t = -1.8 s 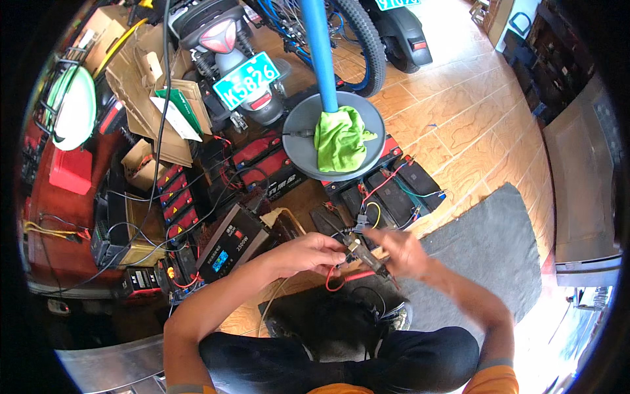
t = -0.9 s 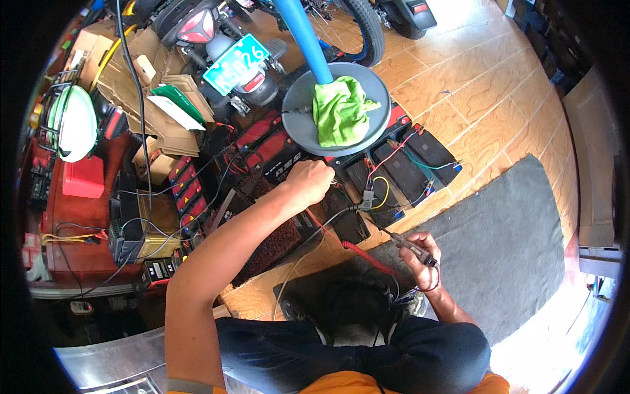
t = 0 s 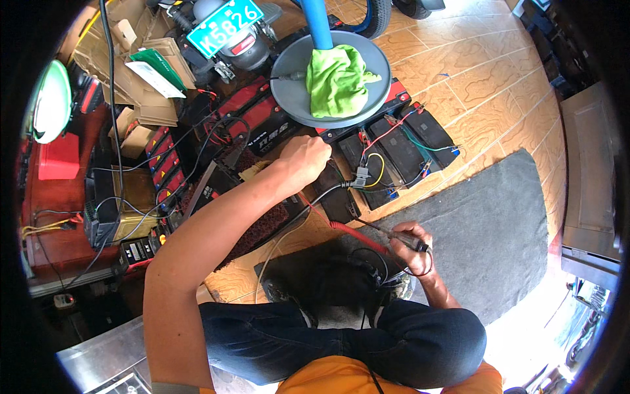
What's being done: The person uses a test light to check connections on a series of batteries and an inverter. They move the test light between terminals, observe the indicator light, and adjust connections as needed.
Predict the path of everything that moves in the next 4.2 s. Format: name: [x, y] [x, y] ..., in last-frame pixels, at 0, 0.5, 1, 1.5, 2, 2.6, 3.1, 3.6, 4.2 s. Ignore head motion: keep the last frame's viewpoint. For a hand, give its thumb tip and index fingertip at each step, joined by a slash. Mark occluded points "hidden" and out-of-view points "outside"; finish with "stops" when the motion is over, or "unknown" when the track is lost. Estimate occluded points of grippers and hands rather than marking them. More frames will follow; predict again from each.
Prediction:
test light with coiled red lead and clip: [408, 240] [409, 240] [410, 240] [411, 240] [412, 240] [412, 240] [423, 235] [447, 227] [446, 229]
left hand: [317, 156]/[314, 161] [316, 156]/[313, 160] [315, 156]/[313, 161] [317, 156]/[315, 161] [320, 156]/[316, 161] [319, 156]/[316, 161] [324, 158]/[327, 154] [356, 144]/[357, 136] [354, 145]/[356, 141]
right hand: [394, 243]/[396, 232] [395, 243]/[397, 231] [395, 245]/[397, 233] [396, 246]/[397, 232] [396, 246]/[398, 232] [398, 246]/[398, 232] [408, 238]/[408, 226] [439, 227]/[440, 217] [432, 228]/[434, 220]

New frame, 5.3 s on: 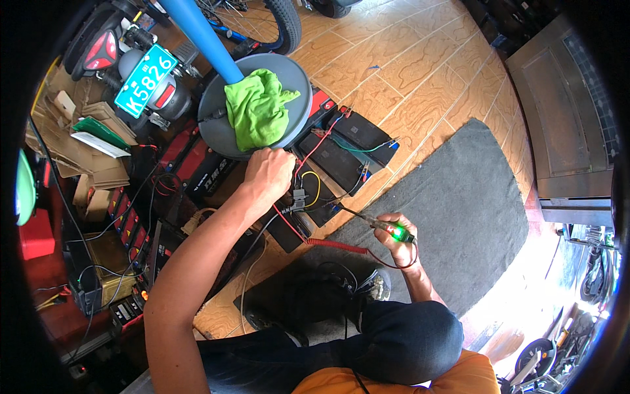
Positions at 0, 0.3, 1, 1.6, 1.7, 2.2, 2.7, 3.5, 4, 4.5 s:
test light with coiled red lead and clip: [392, 230] [390, 229] [416, 215] [417, 204] [418, 203] [413, 209] [409, 209] [408, 210] [408, 209] [435, 198]
left hand: [286, 167]/[284, 168] [284, 168]/[281, 170] [313, 144]/[310, 140] [334, 141]/[332, 145] [334, 141]/[333, 144] [328, 142]/[325, 146] [319, 139]/[317, 144] [318, 139]/[316, 144] [313, 141]/[313, 142] [355, 138]/[350, 139]
right hand: [376, 233]/[377, 221] [376, 235]/[378, 222] [409, 211]/[406, 203] [412, 198]/[411, 191] [410, 197]/[410, 191] [402, 207]/[404, 197] [394, 208]/[398, 198] [393, 208]/[397, 198] [395, 206]/[397, 197] [428, 191]/[426, 184]

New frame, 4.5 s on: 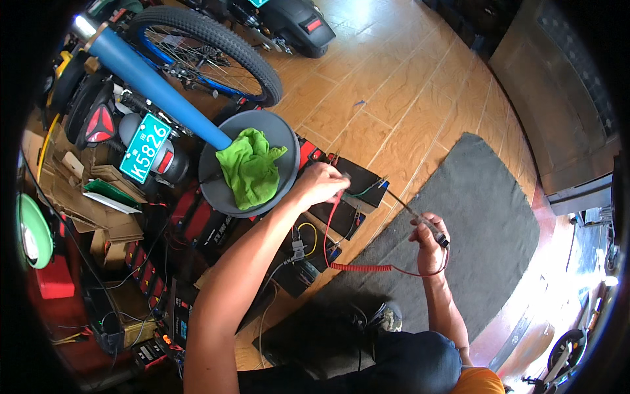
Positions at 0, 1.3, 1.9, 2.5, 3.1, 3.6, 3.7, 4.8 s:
test light with coiled red lead and clip: [430, 229] [433, 226] [420, 222] [419, 223] [419, 224] [413, 243] [410, 248] [406, 243]
left hand: [345, 183]/[341, 184] [329, 162]/[326, 163] [332, 166]/[329, 166] [332, 165]/[329, 165] [331, 165]/[328, 166] [314, 176]/[313, 169] [307, 184]/[305, 178] [299, 187]/[299, 187]
right hand: [422, 224]/[420, 216] [422, 221]/[423, 214] [408, 219]/[411, 211] [406, 221]/[411, 211] [406, 221]/[411, 212] [401, 240]/[404, 231] [396, 244]/[398, 236] [392, 243]/[393, 234]

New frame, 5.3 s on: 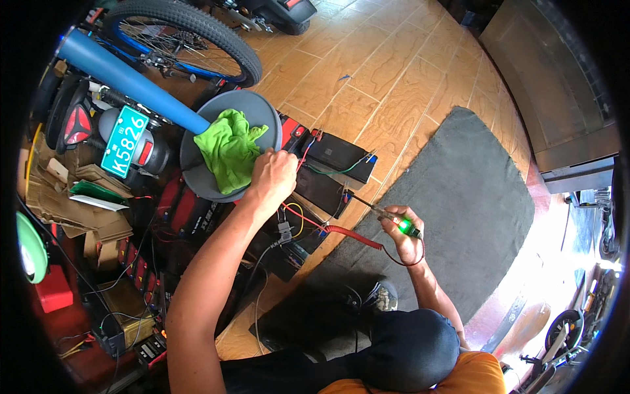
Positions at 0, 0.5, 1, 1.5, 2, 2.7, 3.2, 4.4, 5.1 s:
test light with coiled red lead and clip: [398, 221] [398, 222] [398, 221] [398, 221] [408, 218] [420, 198] [413, 196] [411, 197] [394, 218]
left hand: [286, 173]/[288, 167] [290, 168]/[288, 169] [288, 169]/[288, 169] [293, 165]/[289, 168] [291, 157]/[290, 155] [310, 140]/[309, 140] [312, 140]/[310, 141] [312, 141]/[311, 140] [282, 170]/[284, 162]
right hand: [384, 222]/[385, 212] [383, 222]/[384, 211] [383, 221]/[384, 211] [383, 222]/[384, 212] [391, 217]/[392, 208] [405, 193]/[408, 186] [399, 192]/[402, 184] [398, 196]/[401, 187] [381, 219]/[383, 210]

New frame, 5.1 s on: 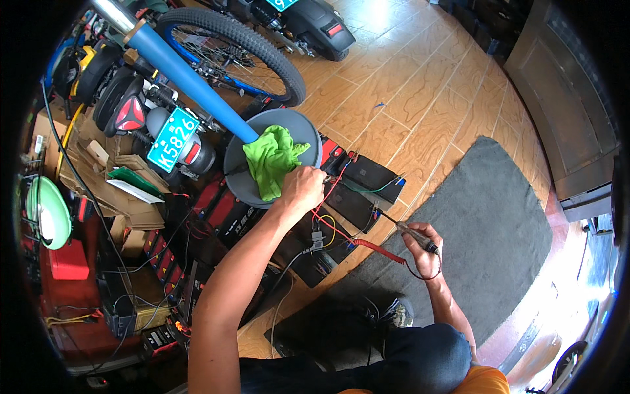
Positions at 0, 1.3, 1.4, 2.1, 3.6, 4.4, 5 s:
test light with coiled red lead and clip: [417, 236] [418, 238] [418, 238] [418, 238] [432, 220] [432, 221] [421, 246]
left hand: [319, 186]/[321, 178] [328, 184]/[325, 185] [328, 184]/[325, 185] [325, 185]/[326, 184] [348, 160]/[346, 161] [349, 162]/[347, 163] [330, 174]/[333, 165]
right hand: [405, 236]/[407, 229] [404, 239]/[408, 228] [404, 239]/[408, 228] [404, 238]/[408, 228] [420, 216]/[424, 209] [420, 216]/[424, 208] [408, 244]/[410, 233]

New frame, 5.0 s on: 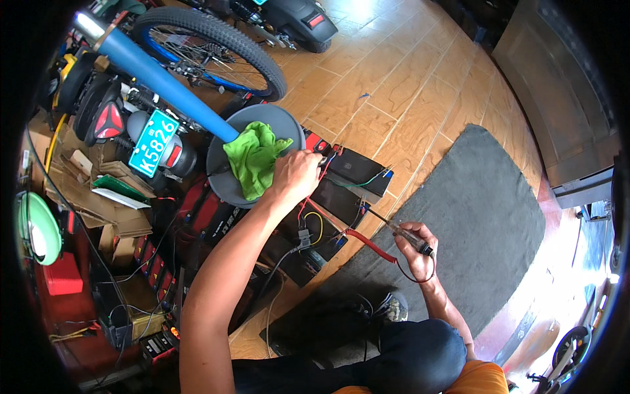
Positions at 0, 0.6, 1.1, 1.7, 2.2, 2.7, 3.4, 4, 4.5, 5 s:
test light with coiled red lead and clip: [412, 239] [409, 233] [409, 232] [409, 233] [410, 233] [404, 255] [431, 252] [420, 256] [390, 268] [390, 268]
left hand: [315, 169]/[317, 160] [306, 179]/[309, 171] [307, 179]/[310, 176] [313, 176]/[309, 178] [308, 181]/[310, 178] [288, 208]/[288, 201] [306, 215]/[313, 199] [379, 235]/[379, 229] [287, 228]/[284, 215] [290, 206]/[293, 201]
right hand: [399, 238]/[400, 227] [396, 233]/[398, 223] [395, 234]/[399, 223] [395, 233]/[398, 223] [396, 233]/[400, 222] [391, 258]/[392, 248] [428, 241]/[427, 232] [417, 250]/[415, 240] [378, 268]/[380, 258] [378, 271]/[380, 257]

